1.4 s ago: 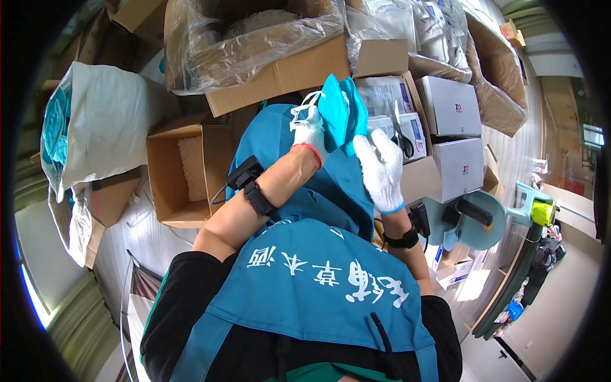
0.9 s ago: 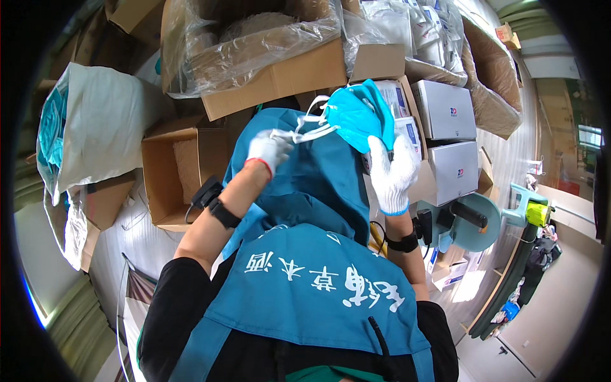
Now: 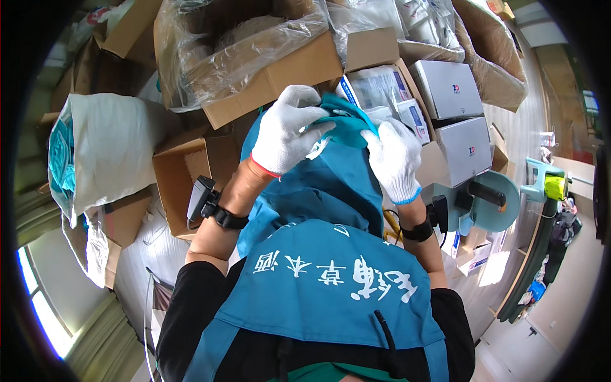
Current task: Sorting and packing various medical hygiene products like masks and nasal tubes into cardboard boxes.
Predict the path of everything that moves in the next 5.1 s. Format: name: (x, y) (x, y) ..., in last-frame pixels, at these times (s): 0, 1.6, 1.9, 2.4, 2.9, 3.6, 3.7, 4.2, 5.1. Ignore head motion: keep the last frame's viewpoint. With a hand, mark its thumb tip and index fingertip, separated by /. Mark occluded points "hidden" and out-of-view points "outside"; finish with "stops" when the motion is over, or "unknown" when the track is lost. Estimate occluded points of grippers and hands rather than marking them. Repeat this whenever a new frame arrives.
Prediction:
stack of teal face masks: (344, 120) (344, 110) (360, 96) (350, 59) (330, 57) (341, 55) (344, 56) (310, 85) (279, 129)
left hand: (328, 130)/(329, 118) (305, 90)/(316, 79) (308, 76)/(297, 59) (334, 62)/(336, 64) (302, 57)/(311, 54) (307, 42)/(319, 40) (310, 42)/(322, 40) (299, 59)/(295, 68) (286, 116)/(274, 118)
right hand: (370, 131)/(375, 129) (386, 116)/(377, 118) (392, 105)/(389, 109) (366, 83)/(354, 80) (356, 118)/(348, 114) (376, 109)/(380, 82) (378, 99)/(377, 75) (288, 123)/(292, 124) (244, 173)/(250, 171)

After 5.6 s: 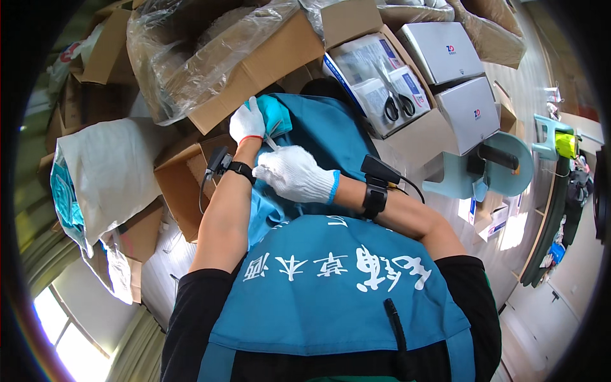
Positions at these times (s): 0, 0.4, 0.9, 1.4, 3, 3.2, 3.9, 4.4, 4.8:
stack of teal face masks: (273, 116) (286, 113) (268, 129) (268, 134) (282, 116) (277, 110) (258, 97) (257, 113) (263, 135)
left hand: (253, 96)/(248, 110) (264, 91)/(261, 105) (255, 114)/(244, 120) (251, 101)/(249, 110) (240, 107)/(269, 106) (257, 107)/(262, 100) (234, 101)/(235, 94) (220, 99)/(236, 102) (247, 112)/(247, 128)
right hand: (257, 174)/(268, 173) (281, 165)/(292, 170) (253, 178)/(263, 173) (244, 181)/(253, 177) (302, 120)/(322, 120) (302, 109)/(315, 112) (270, 126)/(269, 135) (251, 142)/(259, 158) (267, 186)/(270, 185)

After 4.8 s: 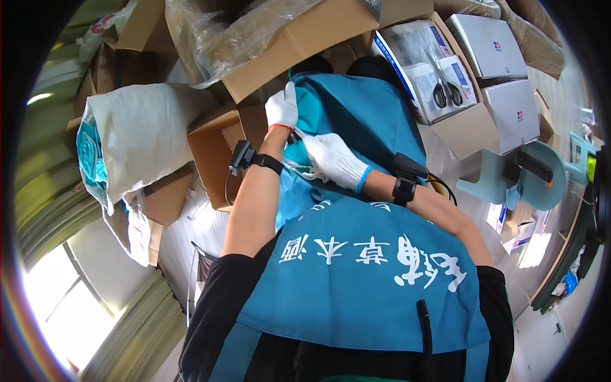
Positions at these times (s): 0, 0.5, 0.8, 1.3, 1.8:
stack of teal face masks: (306, 108) (279, 117) (251, 137) (298, 142) (338, 177)
single teal mask with white straps: (300, 157) (314, 162) (359, 141) (356, 143) (379, 137)
left hand: (291, 84)/(290, 100) (250, 107)/(261, 117) (230, 118)/(246, 122) (326, 107)/(342, 100) (377, 135)/(387, 132)
right hand: (306, 159)/(309, 158) (348, 140)/(340, 144) (429, 81)/(422, 101) (433, 74)/(426, 99) (419, 86)/(417, 64)

